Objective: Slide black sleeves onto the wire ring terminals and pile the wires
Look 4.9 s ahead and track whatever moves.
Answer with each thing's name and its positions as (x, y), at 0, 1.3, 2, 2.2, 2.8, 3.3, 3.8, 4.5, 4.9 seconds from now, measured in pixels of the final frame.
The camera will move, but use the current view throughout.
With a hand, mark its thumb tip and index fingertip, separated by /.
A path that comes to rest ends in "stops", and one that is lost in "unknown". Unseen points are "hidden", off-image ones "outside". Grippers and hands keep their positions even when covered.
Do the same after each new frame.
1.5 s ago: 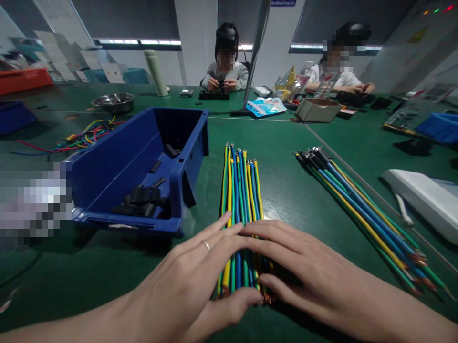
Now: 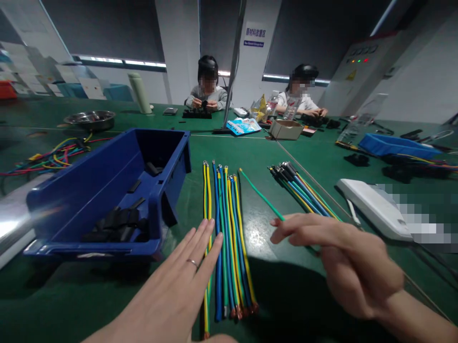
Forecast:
green wire with ring terminal: (286, 224) (256, 240) (256, 239) (255, 239) (262, 232) (277, 237) (307, 244) (270, 244) (264, 260)
left hand: (228, 341)/(224, 237) (225, 321)/(237, 247) (218, 307)/(231, 246) (215, 312)/(229, 248) (218, 315)/(238, 256) (232, 319)/(240, 246) (231, 320)/(230, 234) (232, 309)/(243, 249) (234, 310)/(240, 245)
right hand: (321, 243)/(289, 241) (250, 243)/(246, 223) (254, 240)/(244, 225) (251, 242)/(243, 223) (255, 224)/(251, 215) (267, 216)/(268, 204) (280, 217)/(268, 194) (245, 241)/(237, 218) (229, 287)/(227, 226)

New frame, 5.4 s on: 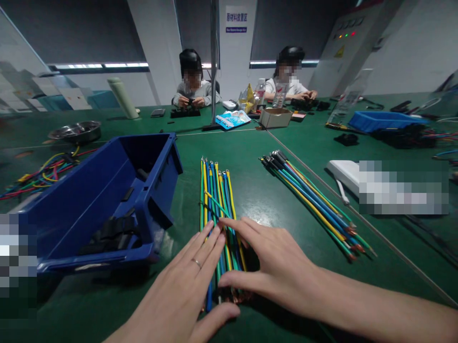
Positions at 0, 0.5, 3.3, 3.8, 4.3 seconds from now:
green wire with ring terminal: (250, 238) (284, 235) (267, 223) (264, 224) (276, 218)
right hand: (222, 285)/(220, 222) (258, 213)/(245, 203) (248, 231)/(251, 232) (251, 228)/(243, 228) (251, 221)/(256, 227)

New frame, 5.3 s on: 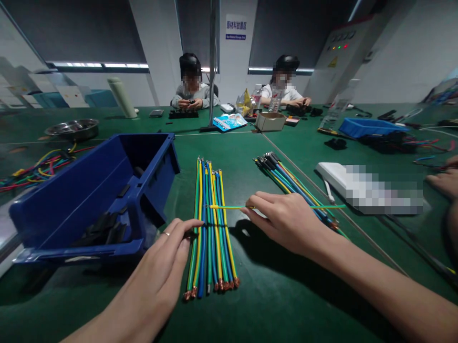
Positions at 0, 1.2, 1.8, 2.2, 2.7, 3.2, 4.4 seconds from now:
green wire with ring terminal: (272, 208) (261, 216) (259, 224) (260, 229) (256, 220) (255, 219) (252, 216)
black sleeve: (198, 225) (193, 233) (194, 237) (196, 244) (196, 250) (197, 239) (206, 236)
left hand: (189, 240)/(203, 222) (193, 236)/(209, 222) (199, 238)/(214, 228) (193, 248)/(215, 234) (193, 259)/(217, 241) (208, 253)/(205, 213) (189, 239)/(198, 224)
right hand: (246, 209)/(255, 214) (245, 225)/(247, 225) (239, 234)/(238, 233) (239, 241)/(242, 238) (237, 231)/(243, 230) (237, 225)/(237, 226) (237, 227)/(234, 225)

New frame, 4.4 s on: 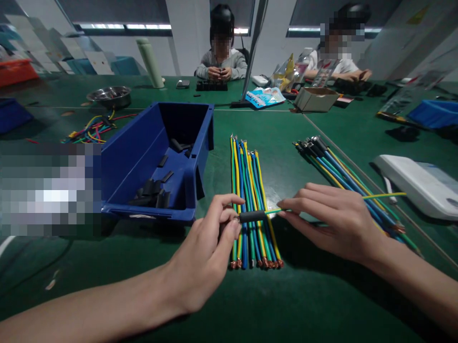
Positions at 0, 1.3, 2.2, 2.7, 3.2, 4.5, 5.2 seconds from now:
green wire with ring terminal: (311, 205) (306, 214) (305, 215) (307, 212) (313, 212) (328, 189) (320, 191)
black sleeve: (252, 216) (245, 222) (249, 222) (248, 218) (257, 217) (284, 156) (276, 154)
left hand: (237, 217)/(246, 204) (232, 223)/(232, 214) (242, 215)/(236, 206) (235, 219)/(232, 208) (240, 218)/(240, 216) (252, 264)/(267, 227) (248, 252)/(270, 223)
right hand: (285, 212)/(283, 211) (286, 221)/(288, 224) (287, 223)/(267, 211) (288, 221)/(266, 207) (292, 218)/(279, 214) (323, 189)/(302, 180) (315, 196)/(300, 174)

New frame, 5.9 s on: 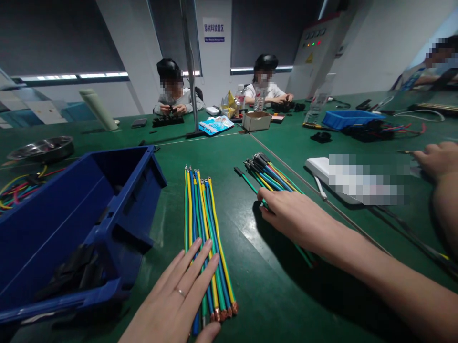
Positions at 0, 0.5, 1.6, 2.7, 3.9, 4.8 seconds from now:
green wire with ring terminal: (270, 210) (285, 205) (280, 207) stops
bunch of yellow, green and blue unsleeved wires: (203, 236) (203, 236) (203, 236) (199, 246) (202, 241) (200, 232)
left hand: (204, 306)/(219, 261) (205, 305)/(220, 261) (208, 318)/(220, 264) (222, 336)/(215, 284) (211, 315)/(231, 280) (192, 286)/(206, 245)
right hand: (265, 207)/(262, 206) (265, 184)/(279, 167) (258, 186)/(262, 166) (244, 340)/(204, 251) (236, 312)/(208, 235) (230, 317)/(205, 238)

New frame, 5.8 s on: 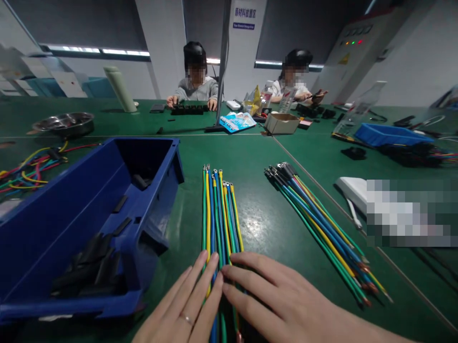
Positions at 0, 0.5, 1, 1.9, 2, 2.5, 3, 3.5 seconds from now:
green wire with ring terminal: (223, 248) (225, 250) (238, 254) (241, 241) (239, 243) (295, 245) (265, 253) (253, 255)
bunch of yellow, green and blue unsleeved wires: (221, 248) (225, 251) (226, 252) (229, 259) (227, 259) (224, 257) (226, 259) (221, 266)
left hand: (192, 306)/(221, 279) (192, 300)/(222, 277) (203, 307)/(229, 276) outside/(252, 277) outside/(238, 277) outside/(248, 299) outside/(237, 266) outside/(239, 275)
right hand: (238, 336)/(224, 295) (247, 328)/(224, 290) outside/(247, 333) outside/(265, 313) outside/(260, 312) (307, 306)/(321, 310) outside/(257, 296) (260, 275)/(245, 285)

